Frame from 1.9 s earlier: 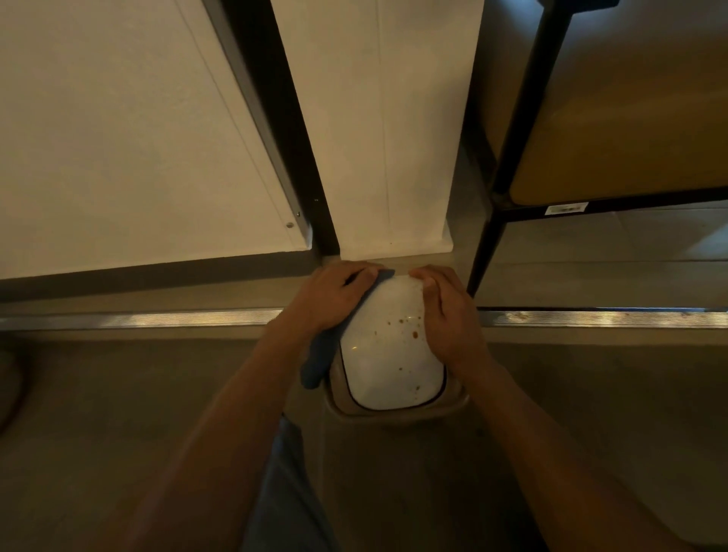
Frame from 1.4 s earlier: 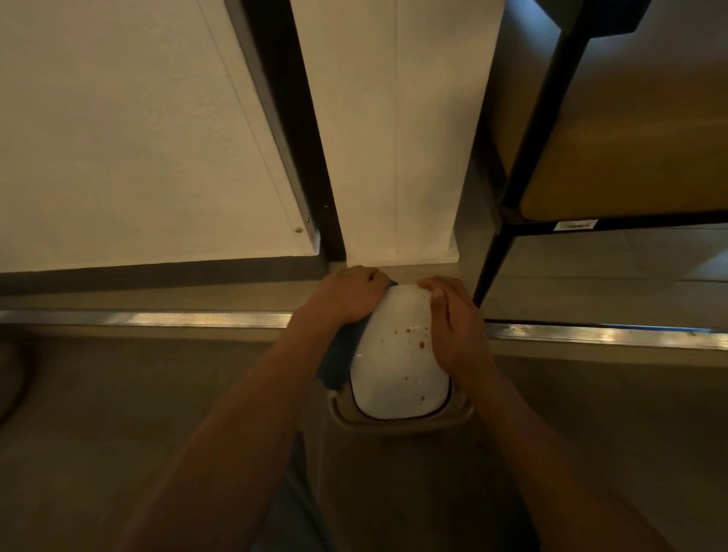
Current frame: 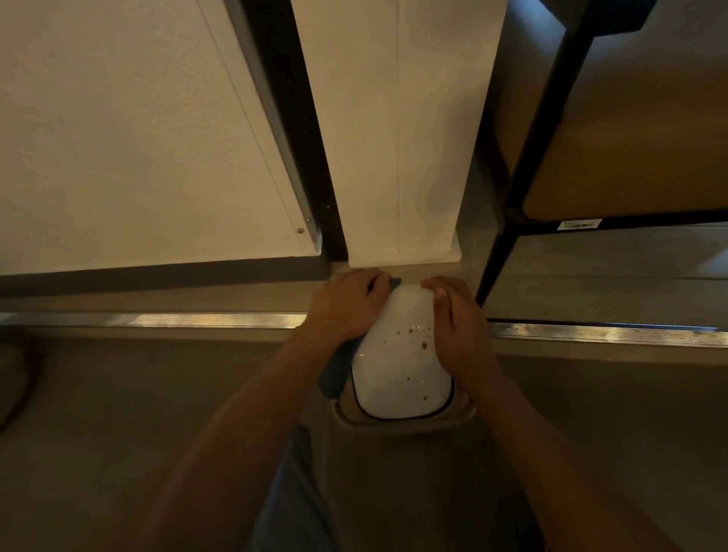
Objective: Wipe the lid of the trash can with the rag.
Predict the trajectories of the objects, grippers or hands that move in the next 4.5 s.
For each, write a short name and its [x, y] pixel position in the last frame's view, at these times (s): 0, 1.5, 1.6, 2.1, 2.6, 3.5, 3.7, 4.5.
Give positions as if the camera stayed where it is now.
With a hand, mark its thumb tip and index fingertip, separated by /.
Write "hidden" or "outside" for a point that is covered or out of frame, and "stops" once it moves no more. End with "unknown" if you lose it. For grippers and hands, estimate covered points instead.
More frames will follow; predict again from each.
dark blue rag: [340, 364] [350, 372] [357, 327] [356, 341] [363, 342] [366, 387] [354, 371] [363, 390]
left hand: [383, 274]/[387, 282] [383, 275]/[376, 290] [392, 299]/[389, 288] [389, 302]/[387, 288] [390, 314]/[384, 287] [354, 331]/[337, 299] [343, 279]/[354, 280] [385, 305]/[378, 285]

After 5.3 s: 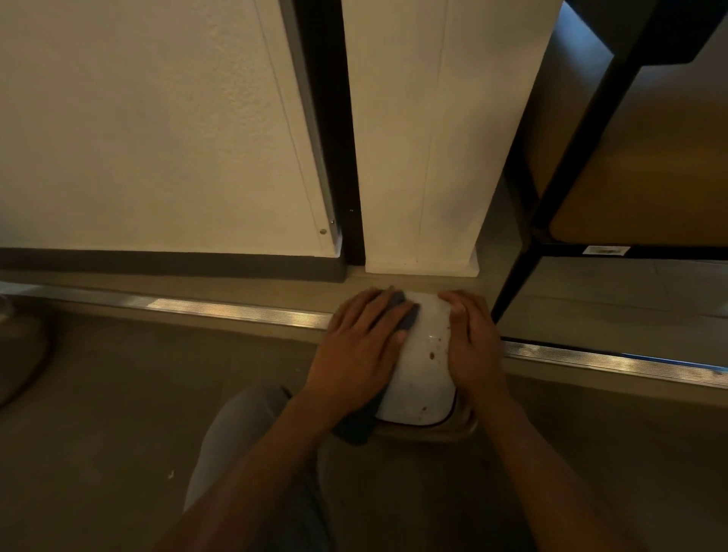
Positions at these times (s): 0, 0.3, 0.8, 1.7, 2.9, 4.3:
dark blue rag: [366, 393] [382, 374] [392, 380] [401, 367] [412, 401] [397, 391]
left hand: [400, 330]/[403, 299] [403, 283]/[400, 292] [405, 297]/[398, 280] [403, 378]/[415, 350] [407, 434]/[430, 400] [405, 428]/[430, 404]

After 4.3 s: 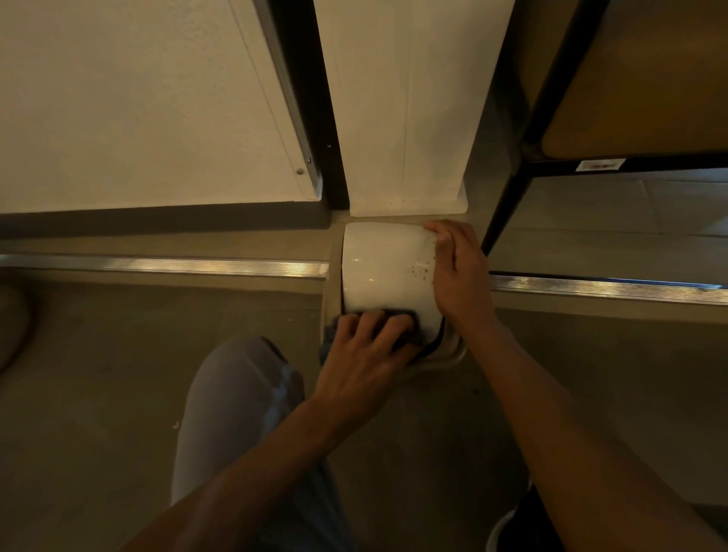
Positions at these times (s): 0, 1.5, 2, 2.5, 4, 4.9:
dark blue rag: [384, 326] [378, 351] [387, 330] [400, 322] [375, 314] [394, 308]
left hand: [394, 360]/[417, 336] [387, 289]/[399, 258] [399, 237]/[398, 226] [417, 235]/[409, 223] [344, 245]/[348, 227] [400, 218]/[399, 220]

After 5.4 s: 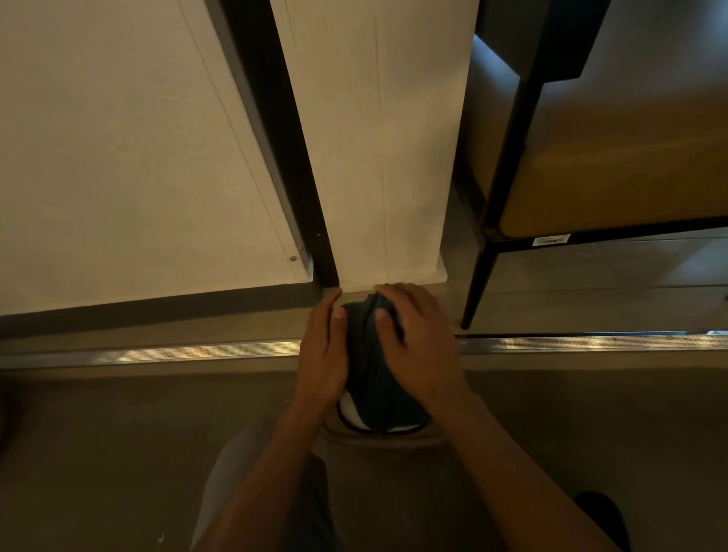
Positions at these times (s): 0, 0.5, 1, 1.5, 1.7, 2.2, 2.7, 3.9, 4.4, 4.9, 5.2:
dark blue rag: [373, 364] [386, 366] [399, 357] [387, 363] [405, 359] [397, 344] [411, 343] [420, 351] [408, 343] [411, 346] [413, 348]
left hand: [339, 312]/[340, 293] [343, 327]/[341, 307] [363, 314]/[365, 296] [358, 312]/[360, 302] [357, 316]/[355, 303] stops
right hand: [380, 310]/[383, 292] [384, 309]/[388, 299] [406, 295]/[420, 281] [389, 309]/[398, 296] [400, 297]/[397, 299] [404, 329]/[408, 309] [411, 289]/[404, 299] [434, 317]/[431, 300] [408, 305]/[407, 295] [400, 293]/[395, 297] [411, 296]/[407, 293]

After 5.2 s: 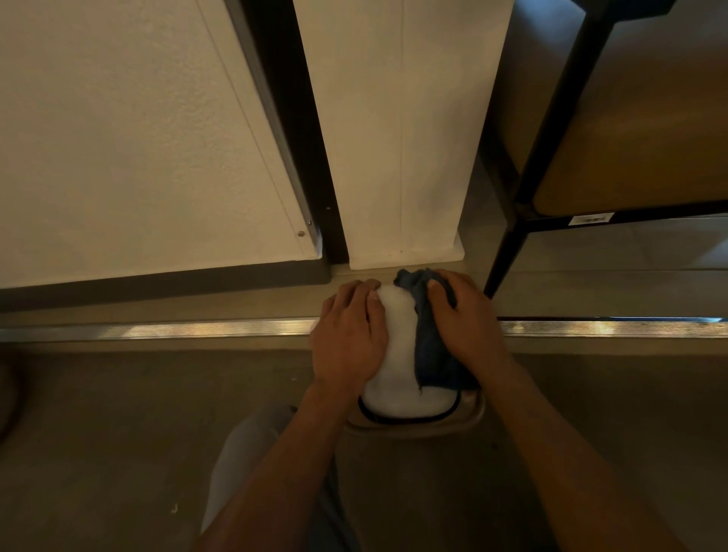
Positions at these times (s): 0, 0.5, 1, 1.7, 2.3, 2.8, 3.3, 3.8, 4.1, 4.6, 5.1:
dark blue rag: [432, 336] [436, 333] [430, 329] [431, 331] [423, 330] [445, 340] [433, 333] [444, 341] [440, 327] [452, 340] [435, 336]
right hand: [431, 280]/[426, 275] [429, 284]/[421, 274] [410, 271]/[405, 287] [428, 275]/[421, 283] [430, 275]/[430, 292] [465, 288]/[451, 307] [428, 284]/[423, 285] [467, 288]/[451, 305] [432, 268]/[431, 291] [475, 299]/[458, 306] [427, 284]/[423, 282]

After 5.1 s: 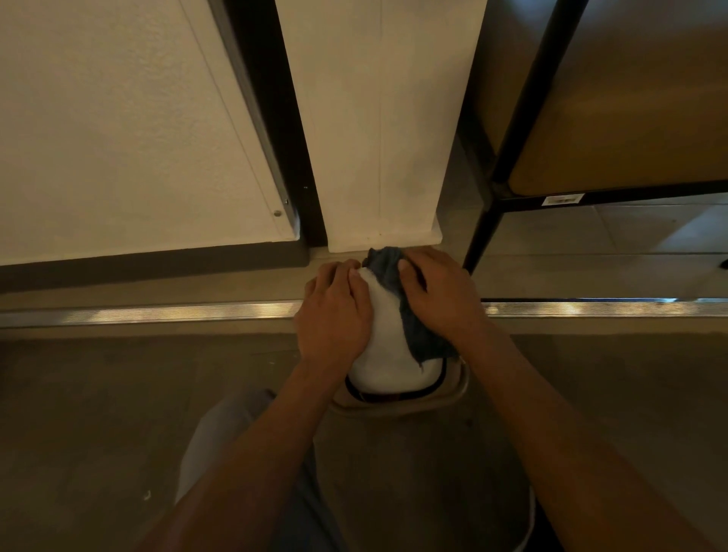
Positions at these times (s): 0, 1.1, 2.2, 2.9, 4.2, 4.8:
dark blue rag: [412, 313] [407, 300] [449, 324] [446, 328] [387, 312] [418, 327]
left hand: [353, 276]/[352, 273] [358, 276]/[356, 269] [367, 281]/[370, 272] [363, 281]/[368, 273] [324, 267]/[333, 257] [408, 276]/[387, 262]
right hand: [405, 261]/[401, 260] [409, 276]/[406, 258] [466, 292]/[443, 297] [464, 302]/[445, 291] [405, 266]/[393, 244] [440, 270]/[422, 259]

